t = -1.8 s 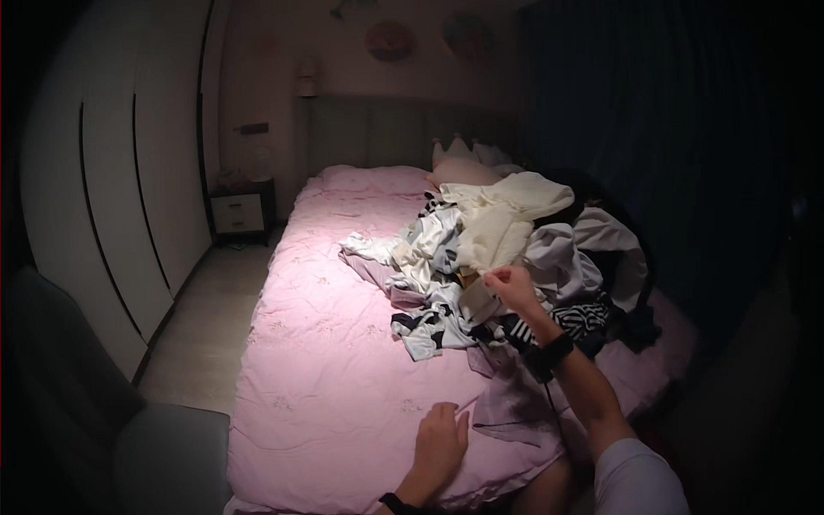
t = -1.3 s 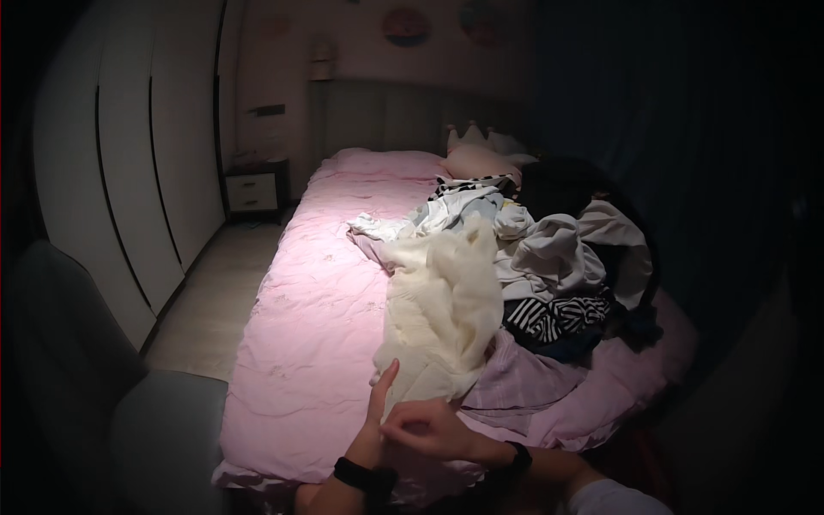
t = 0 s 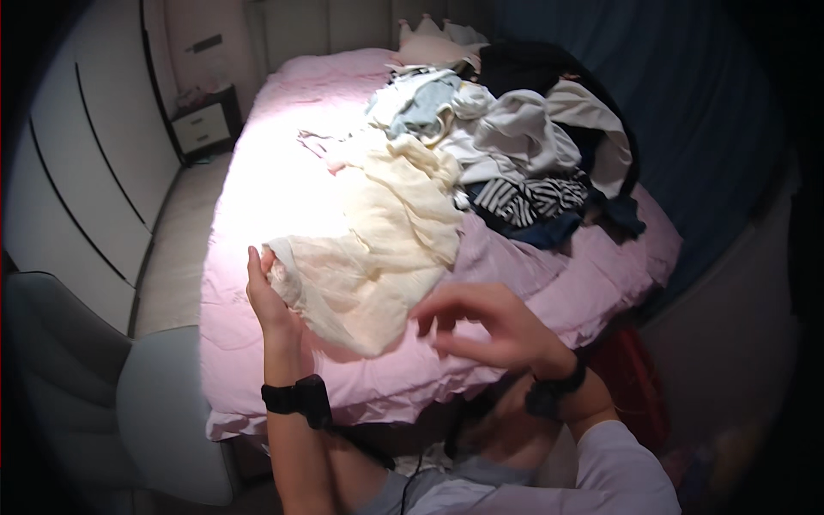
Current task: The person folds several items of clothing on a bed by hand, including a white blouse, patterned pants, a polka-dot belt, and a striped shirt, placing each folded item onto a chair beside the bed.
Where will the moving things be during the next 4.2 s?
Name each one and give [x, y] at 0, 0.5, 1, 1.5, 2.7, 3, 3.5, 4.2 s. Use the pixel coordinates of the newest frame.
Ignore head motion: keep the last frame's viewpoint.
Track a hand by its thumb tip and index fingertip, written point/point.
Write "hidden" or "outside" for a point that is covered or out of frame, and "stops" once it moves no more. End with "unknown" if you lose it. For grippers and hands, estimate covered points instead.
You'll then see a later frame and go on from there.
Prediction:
cream white buttoned blouse: [384, 245] [371, 236] [375, 241] [371, 242] [419, 254] [408, 264] [403, 268] [389, 285]
left hand: [259, 248]/[279, 243] [317, 290]/[289, 280] [297, 295]/[285, 300] [260, 280]/[241, 269] [327, 372]/[348, 336] [340, 298]/[333, 295] [342, 303]/[321, 259] [290, 301]/[290, 289]
right hand: [434, 346]/[419, 317] [426, 261]/[423, 250] [440, 265]/[457, 264] [461, 245]/[479, 251] [560, 217]/[557, 213] [462, 242]/[463, 220] [414, 329]/[403, 327] [475, 266]/[462, 252]

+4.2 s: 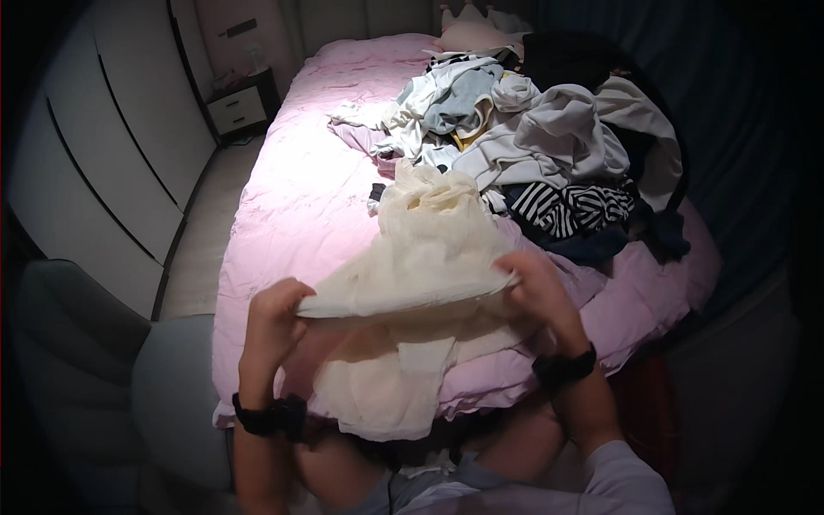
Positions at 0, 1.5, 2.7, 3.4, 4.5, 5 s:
cream white buttoned blouse: [415, 294] [368, 134] [366, 297] [351, 299] [315, 367] [306, 396]

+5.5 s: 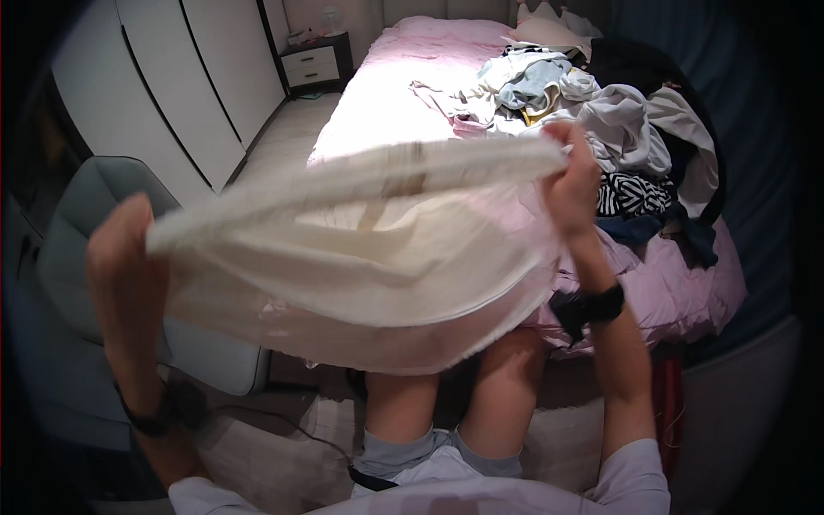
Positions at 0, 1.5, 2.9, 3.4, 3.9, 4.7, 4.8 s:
cream white buttoned blouse: [373, 251] [478, 286] [461, 318] [455, 318] [463, 293] stops
left hand: [174, 211]/[152, 235] [280, 335]/[294, 312] [322, 225]/[309, 228] [276, 260]/[265, 264] [422, 239]/[415, 193] [437, 256]/[436, 239] [441, 259]/[441, 242]
right hand: [560, 163]/[554, 138] [683, 336]/[681, 317] unknown

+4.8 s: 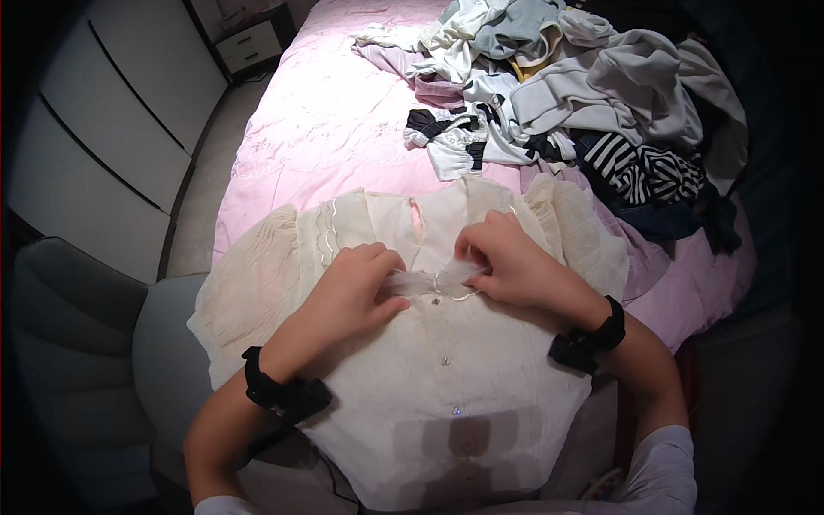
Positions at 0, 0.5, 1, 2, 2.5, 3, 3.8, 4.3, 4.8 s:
cream white buttoned blouse: [435, 341] [436, 344] [435, 346] [434, 347] [436, 343] [436, 342] [429, 332] [436, 361] [441, 418]
left hand: [399, 304]/[394, 279] [404, 321]/[405, 312] [396, 336]/[394, 328] [382, 318]/[388, 308] [394, 323]/[401, 297] [421, 297]/[406, 289] [382, 225]/[363, 192] [299, 312]/[322, 296] [272, 423]/[281, 429]
right hand: [472, 280]/[468, 259] [464, 303]/[463, 296] [468, 311]/[468, 303] [456, 293]/[459, 287] [470, 280]/[465, 279] [471, 265]/[464, 256] [471, 232]/[468, 196] [541, 263]/[538, 245] [574, 384]/[615, 371]

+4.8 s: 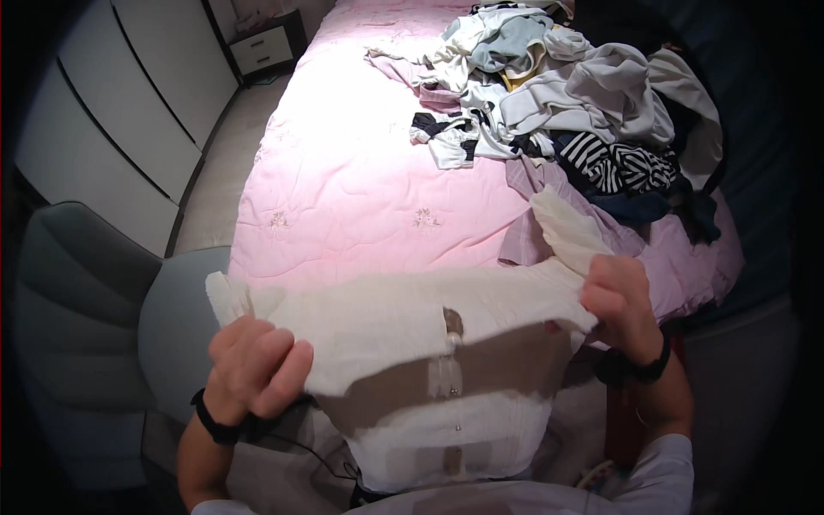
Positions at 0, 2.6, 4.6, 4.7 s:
cream white buttoned blouse: [438, 360] [381, 311] [415, 301] [416, 301]
left hand: [291, 348]/[303, 341] [120, 481]/[96, 471] [311, 201]/[315, 197] [314, 199]/[316, 197]
right hand: [551, 315]/[582, 295] [485, 183]/[485, 161] [366, 276]/[358, 238] [369, 278]/[361, 238]

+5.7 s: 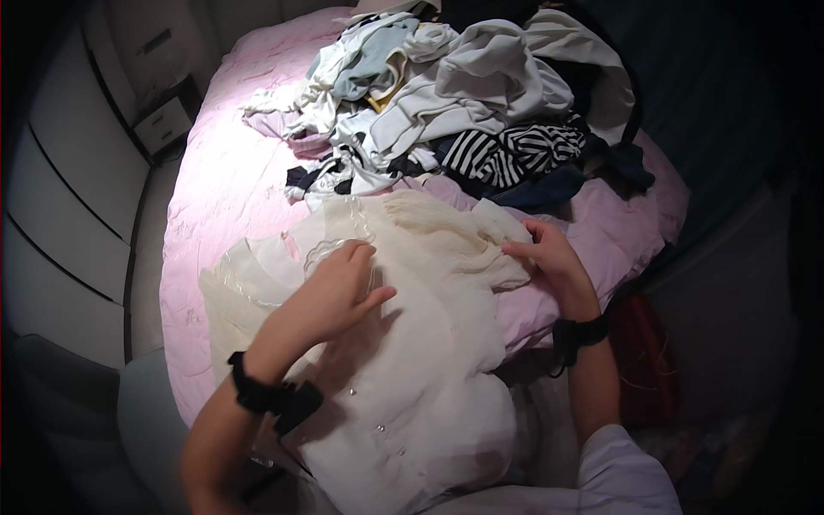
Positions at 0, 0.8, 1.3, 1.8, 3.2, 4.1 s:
cream white buttoned blouse: [386, 348] [382, 333] [367, 347] [350, 339] [337, 358] [371, 364]
left hand: [389, 293]/[371, 252] [427, 292]/[380, 219] [422, 293]/[381, 225] [409, 297]/[387, 245] [472, 363]/[470, 343] [327, 485]/[318, 472]
right hand: [507, 249]/[505, 235] [516, 242]/[524, 216] [494, 287]/[467, 243] [392, 212]/[380, 203] [378, 211]/[384, 196] [518, 411]/[507, 400]

